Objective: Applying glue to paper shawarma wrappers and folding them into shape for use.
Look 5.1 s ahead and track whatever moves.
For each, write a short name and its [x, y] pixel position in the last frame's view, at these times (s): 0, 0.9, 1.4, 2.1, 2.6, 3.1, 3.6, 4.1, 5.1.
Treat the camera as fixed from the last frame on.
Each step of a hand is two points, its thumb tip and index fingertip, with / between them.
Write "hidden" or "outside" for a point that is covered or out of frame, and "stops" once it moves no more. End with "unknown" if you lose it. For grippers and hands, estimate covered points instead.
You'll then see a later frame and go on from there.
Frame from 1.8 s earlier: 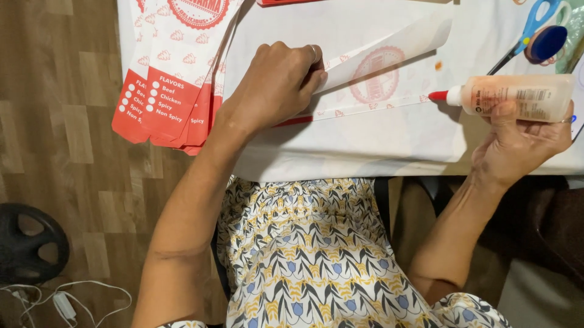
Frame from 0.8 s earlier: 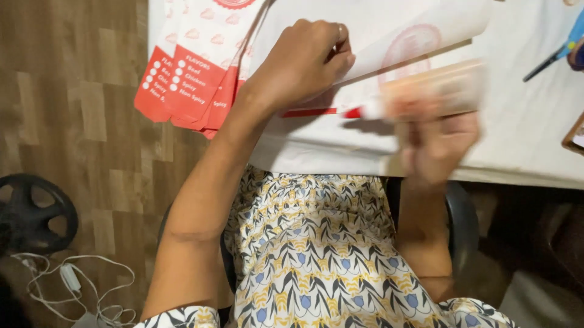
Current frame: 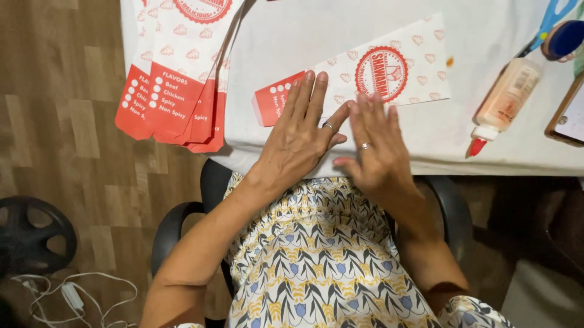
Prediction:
white glue bottle with red nozzle: [505, 100] [505, 100] [505, 100] [505, 100] [506, 98] [488, 101] [527, 101] [535, 101] [449, 103]
red and white shawarma wrapper: [354, 80] [352, 80] outside [185, 25] [189, 38] stops
left hand: [346, 136]/[354, 98] [346, 100]/[317, 59] [131, 62]/[121, 7] [262, 49]/[193, 36] [317, 94]/[317, 102] [311, 88]/[314, 88] [321, 68]/[316, 70] [321, 65]/[317, 67] [322, 59]/[316, 69]
right hand: [337, 155]/[364, 106] [433, 87]/[467, 52] outside [393, 102]/[397, 89] [493, 101]/[526, 93] [481, 110]/[513, 103] [509, 102]/[566, 88] [523, 98]/[560, 86] [451, 111]/[477, 104]

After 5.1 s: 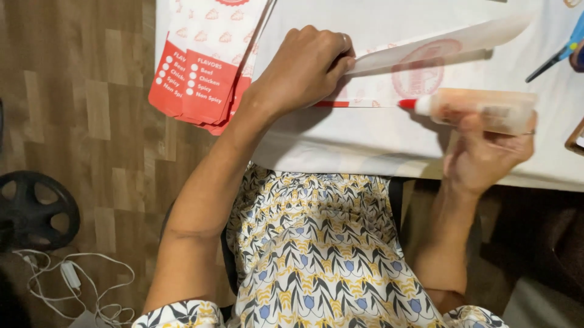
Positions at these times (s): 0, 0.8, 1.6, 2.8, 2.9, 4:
white glue bottle with red nozzle: [475, 109] [526, 112] [531, 113] stops
left hand: [349, 59]/[341, 68] [343, 96]/[337, 96] [343, 104]/[342, 97] [346, 118]/[348, 108] [338, 125]/[347, 108] [324, 94]/[319, 59]
right hand: [472, 118]/[498, 113] [545, 107]/[551, 102] [454, 101]/[453, 98] [386, 97]/[421, 97] [389, 97]/[418, 80] [394, 93]/[452, 22]

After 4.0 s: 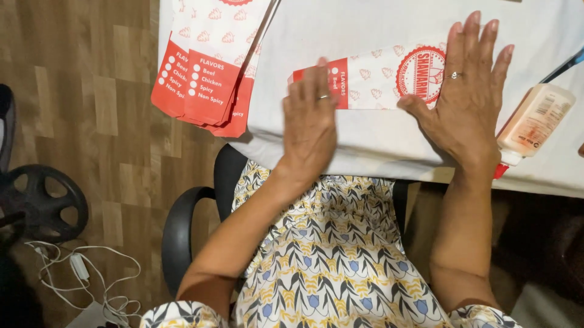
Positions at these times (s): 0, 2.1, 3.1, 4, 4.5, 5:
white glue bottle with red nozzle: [534, 124] [534, 124] [534, 124] [583, 118] outside [578, 121]
red and white shawarma wrapper: [392, 77] [213, 30] [214, 40] stops
red and white shawarma wrapper: hidden hidden [394, 56] [395, 73] [393, 78] [392, 77]
left hand: [328, 96]/[323, 61] [251, 84]/[206, 55] [358, 100]/[346, 87] [346, 98]/[341, 105] [352, 100]/[338, 101] [352, 106]/[347, 97]

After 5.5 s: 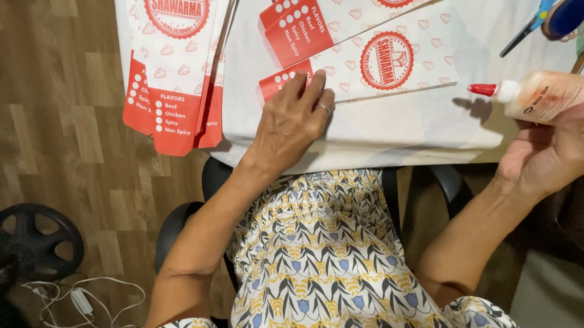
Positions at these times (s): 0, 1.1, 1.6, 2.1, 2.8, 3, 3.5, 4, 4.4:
white glue bottle with red nozzle: [540, 97] [520, 94] [374, 111] [391, 85] [515, 97] stops
red and white shawarma wrapper: [360, 69] [364, 72] [360, 63] [366, 49] [361, 67] stops
left hand: [312, 91]/[320, 94] [320, 64]/[306, 71] [313, 50]/[291, 59] [318, 55]/[304, 65] [329, 97]/[319, 98] [312, 99]/[307, 94] [304, 100]/[305, 99] [299, 105]/[334, 90] [340, 116]/[324, 98]
right hand: [574, 104]/[580, 89] [524, 91]/[574, 79] [386, 114]/[410, 103] [414, 86]/[440, 68] [463, 77]/[462, 76] [415, 85]/[415, 83] [420, 81]/[417, 84] [417, 79]/[415, 85] [406, 84]/[406, 85]

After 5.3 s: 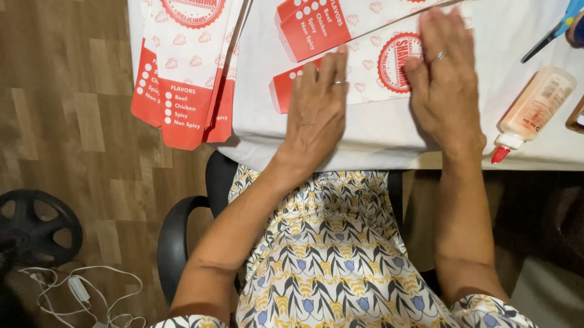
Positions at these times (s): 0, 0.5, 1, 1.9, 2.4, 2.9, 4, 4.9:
white glue bottle with red nozzle: [535, 109] [535, 109] [535, 109] [535, 109] [535, 109] [535, 109] [544, 76] [454, 100]
red and white shawarma wrapper: [374, 71] [373, 67] [375, 66] [191, 8] [188, 23] stops
red and white shawarma wrapper: [376, 9] [376, 9] [376, 9] outside [389, 40] [369, 64] [371, 61] [374, 61]
left hand: [340, 80]/[341, 46] [261, 109]/[264, 65] [339, 96]/[314, 56] [200, 48]/[181, 40] [356, 89]/[346, 55] [349, 97]/[348, 76] [348, 53]/[339, 54] [347, 44]/[338, 48]
right hand: [407, 55]/[422, 13] [384, 64]/[446, 1] [484, 69]/[507, 14] outside/[521, 9] [494, 46]/[507, 52] [530, 102]/[574, 88] [538, 66]/[562, 62] [448, 104]/[494, 100]

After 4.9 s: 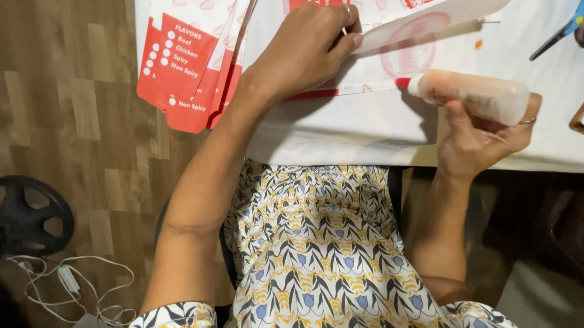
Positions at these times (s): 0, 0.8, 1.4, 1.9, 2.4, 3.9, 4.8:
white glue bottle with red nozzle: [468, 94] [350, 89] [539, 91] [551, 88] stops
red and white shawarma wrapper: [383, 56] [377, 47] [376, 57] [377, 57] [378, 59] [374, 62] [372, 63]
left hand: [357, 38]/[348, 41] [352, 32]/[341, 39] [347, 87]/[342, 79] [324, 88]/[325, 88] [322, 88]/[333, 87] [356, 83]/[347, 36] [340, 78]/[324, 44]
right hand: [456, 102]/[502, 100] [354, 97]/[380, 79] [558, 86]/[575, 85] [450, 78]/[450, 80] [452, 78]/[445, 80] [426, 37]/outside [470, 84]/[504, 38]

